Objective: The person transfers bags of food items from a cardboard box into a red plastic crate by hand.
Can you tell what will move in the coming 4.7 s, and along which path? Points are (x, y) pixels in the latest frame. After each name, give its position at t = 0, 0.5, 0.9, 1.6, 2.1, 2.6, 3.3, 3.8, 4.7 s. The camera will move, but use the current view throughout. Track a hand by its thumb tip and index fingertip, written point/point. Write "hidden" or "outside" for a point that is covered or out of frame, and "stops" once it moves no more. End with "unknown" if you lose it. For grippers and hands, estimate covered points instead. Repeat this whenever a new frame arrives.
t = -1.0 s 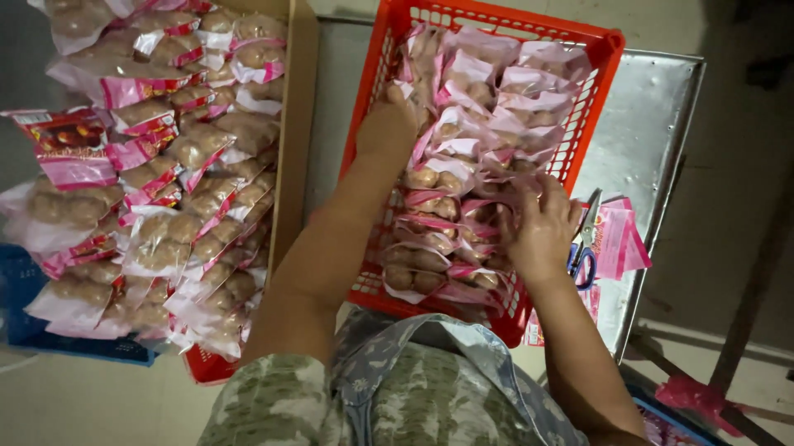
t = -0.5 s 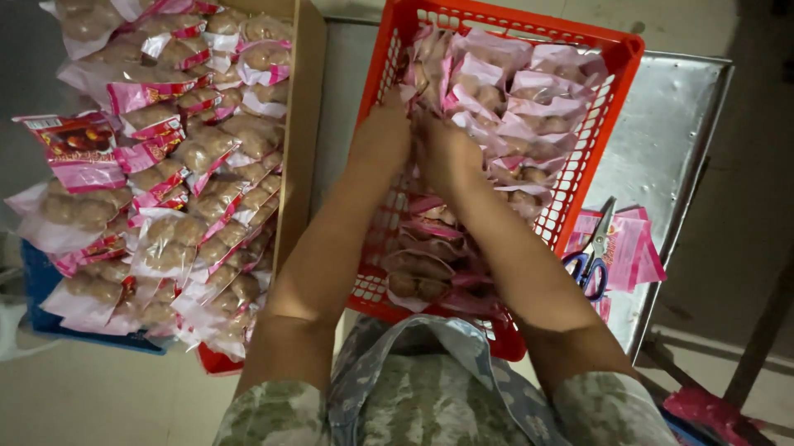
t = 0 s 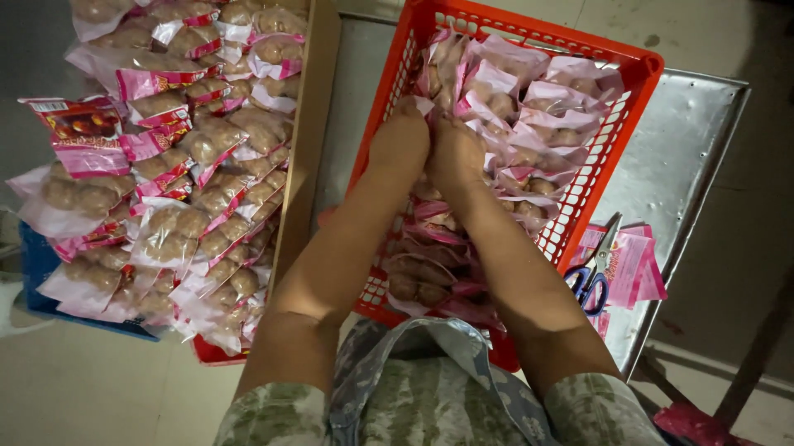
pink-and-clear bag of round brown food: (424, 111) (428, 121) (426, 134) (401, 141) stops
pink-and-clear bag of round brown food: (213, 142) (213, 142) (213, 142) (213, 142) (205, 150) (207, 185) (355, 251) (394, 277) (455, 264)
pink-and-clear bag of round brown food: (262, 128) (262, 128) (262, 128) (262, 128) (262, 128) (262, 128) (263, 128) (278, 124) (256, 116)
left hand: (411, 119)/(406, 105) (414, 123)/(402, 109) (415, 134)/(409, 120) (216, 221)/(214, 189) (207, 172)/(205, 166) (200, 217)/(195, 200) (234, 133)/(240, 144) (264, 130)/(259, 128) (243, 121)/(238, 106)
right hand: (434, 137)/(430, 121) (432, 138)/(434, 137) (523, 183)/(522, 168) (508, 251)/(530, 226) (348, 263)/(348, 241) (318, 214)/(276, 241) (381, 262)/(365, 237) (435, 274)/(407, 258) (499, 288)/(486, 241)

